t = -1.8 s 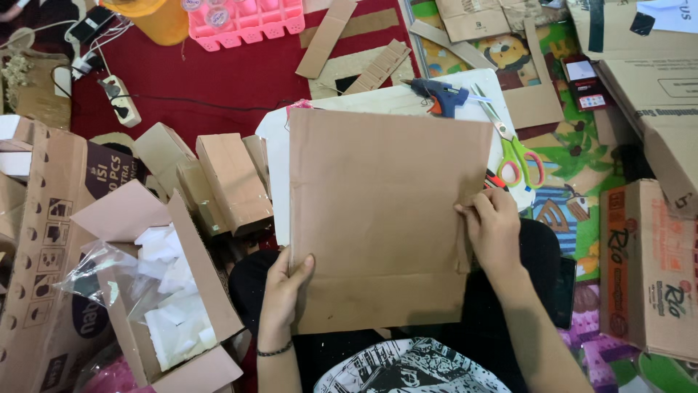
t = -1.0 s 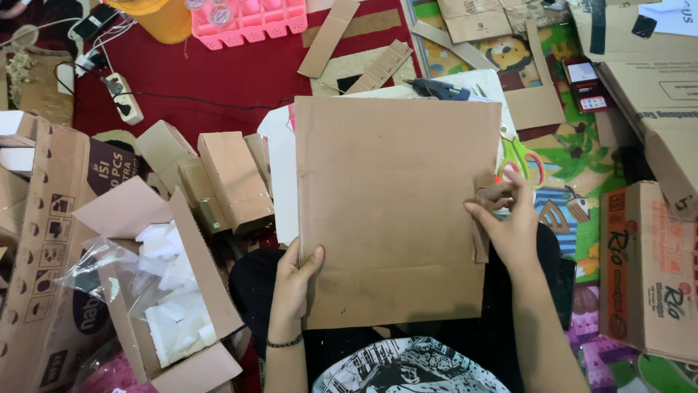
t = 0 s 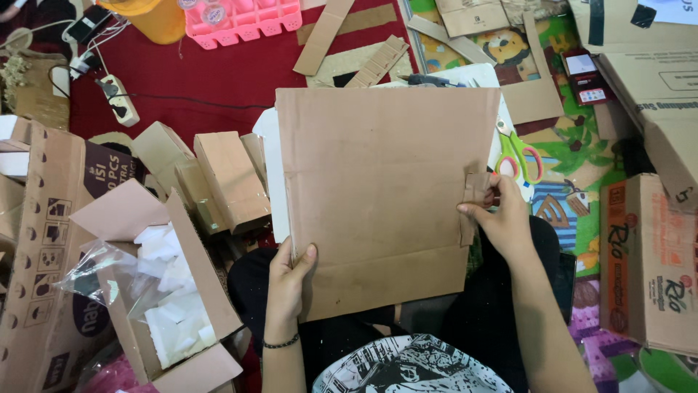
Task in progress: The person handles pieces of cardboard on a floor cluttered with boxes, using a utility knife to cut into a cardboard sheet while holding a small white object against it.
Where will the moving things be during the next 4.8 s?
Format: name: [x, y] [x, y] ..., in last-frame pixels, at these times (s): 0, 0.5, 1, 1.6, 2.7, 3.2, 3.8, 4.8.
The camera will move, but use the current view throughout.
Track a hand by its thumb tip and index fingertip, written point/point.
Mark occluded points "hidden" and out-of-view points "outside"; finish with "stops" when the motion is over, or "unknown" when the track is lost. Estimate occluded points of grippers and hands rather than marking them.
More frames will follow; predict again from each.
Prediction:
large brown cardboard sheet: [382, 202] [383, 206] [390, 198] [384, 189] [360, 171] [348, 182] [348, 177] [309, 227]
small narrow cardboard strip: [470, 207] [473, 204] [487, 185] [508, 223] [490, 172] [465, 167] [476, 166] [411, 170]
left hand: [313, 245]/[309, 224] [319, 252]/[319, 236] [334, 249]/[331, 233] [319, 248]/[315, 231] [307, 243]/[297, 222] [301, 248]/[289, 226] [296, 260]/[292, 242] [244, 297]/[244, 274]
right hand: [460, 208]/[489, 189] [463, 210]/[481, 196] [473, 198]/[495, 185] [484, 213]/[500, 214] [470, 207]/[483, 187] [457, 208]/[462, 204] [449, 190]/[459, 185] [397, 196]/[412, 202]

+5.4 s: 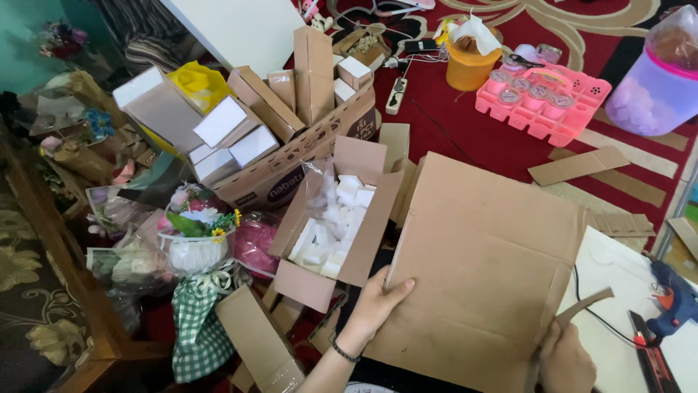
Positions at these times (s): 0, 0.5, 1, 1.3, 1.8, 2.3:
large brown cardboard sheet: [480, 273] [495, 279] [485, 277] [483, 256] [466, 164] [501, 258]
small narrow cardboard strip: [578, 309] [600, 326] [618, 346] [605, 360] outside hidden
left hand: [413, 281]/[415, 270] [423, 280]/[426, 272] [418, 270]/[420, 261] [413, 257]/[410, 246] [413, 214]/[402, 201] [420, 261]/[418, 253]
right hand: [554, 324]/[559, 336] [571, 342]/[584, 346] [614, 377]/[606, 357] [597, 392]/[602, 387] outside outside/[552, 378]

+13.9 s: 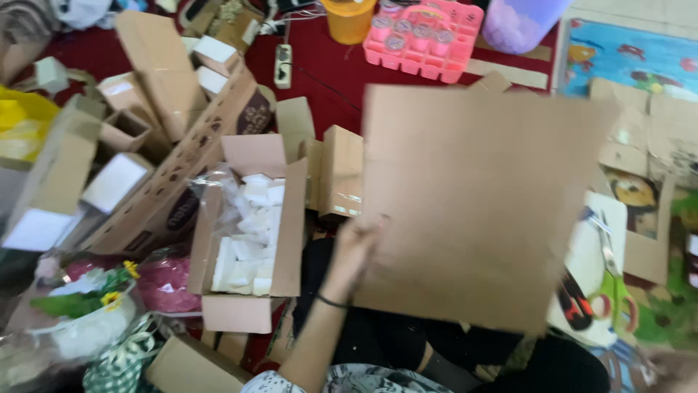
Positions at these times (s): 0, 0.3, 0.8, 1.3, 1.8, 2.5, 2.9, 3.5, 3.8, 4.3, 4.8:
large brown cardboard sheet: [474, 207] [380, 168] [310, 165] [291, 163] [366, 197] [548, 307] [591, 341] [549, 323] [491, 295] [511, 274] [572, 228]
pink tape dispenser: hidden hidden [456, 190] [456, 190] [456, 190] [456, 190] [446, 191] [418, 160] [427, 162] stops
left hand: [386, 223]/[382, 219] [321, 197]/[315, 184] [268, 209]/[269, 195] [275, 200]/[290, 195] [306, 216]/[308, 203] [452, 272]/[442, 273] [453, 239]/[406, 202] [412, 199]/[396, 173] [427, 207]/[384, 170] [398, 237]/[415, 245] [449, 287]/[453, 252]

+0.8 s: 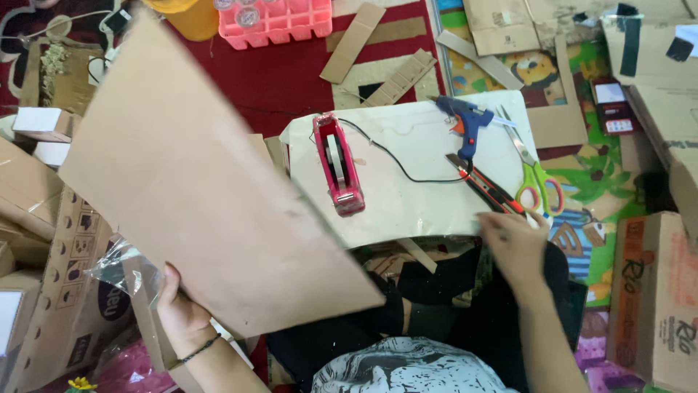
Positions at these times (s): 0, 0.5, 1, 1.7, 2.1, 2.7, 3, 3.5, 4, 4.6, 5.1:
large brown cardboard sheet: [196, 196] [178, 203] [274, 199] [488, 222] [535, 235] [496, 235] [437, 234] [450, 204] [468, 145] [395, 188] [427, 319]
pink tape dispenser: [338, 164] [338, 164] [338, 164] [338, 164] [336, 163] [295, 144] [301, 144] stops
left hand: [168, 265]/[168, 247] [181, 248]/[197, 234] [215, 250]/[217, 234] [381, 237]/[374, 241] [370, 204]/[313, 188] [319, 181]/[291, 163] [333, 184]/[276, 166] [316, 228]/[340, 225] [375, 258]/[375, 217] [302, 252]/[305, 218] outside/[332, 369]
right hand: [482, 221]/[478, 216] [454, 242]/[458, 245] [455, 237]/[449, 237] [563, 240]/[576, 233] [616, 251]/[622, 242] [569, 243]/[577, 240] [504, 227]/[508, 219] [526, 219]/[526, 217] [480, 241]/[485, 217] [625, 235]/[616, 228] [553, 314]/[521, 279]

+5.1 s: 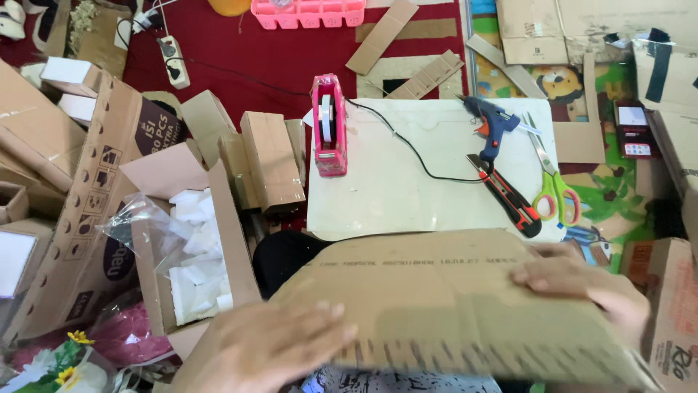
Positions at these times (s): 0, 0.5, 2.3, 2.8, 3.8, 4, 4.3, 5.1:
large brown cardboard sheet: [447, 300] [494, 240] [461, 339] [468, 339] [413, 236] [410, 244] stops
left hand: [298, 362]/[353, 335] [352, 367]/[396, 347] unknown
right hand: [570, 309]/[539, 274] [626, 314]/[617, 278] outside [687, 359]/[678, 361] [522, 174]/[517, 164] [510, 164]/[498, 146] [490, 156]/[494, 142] [484, 154]/[498, 139]

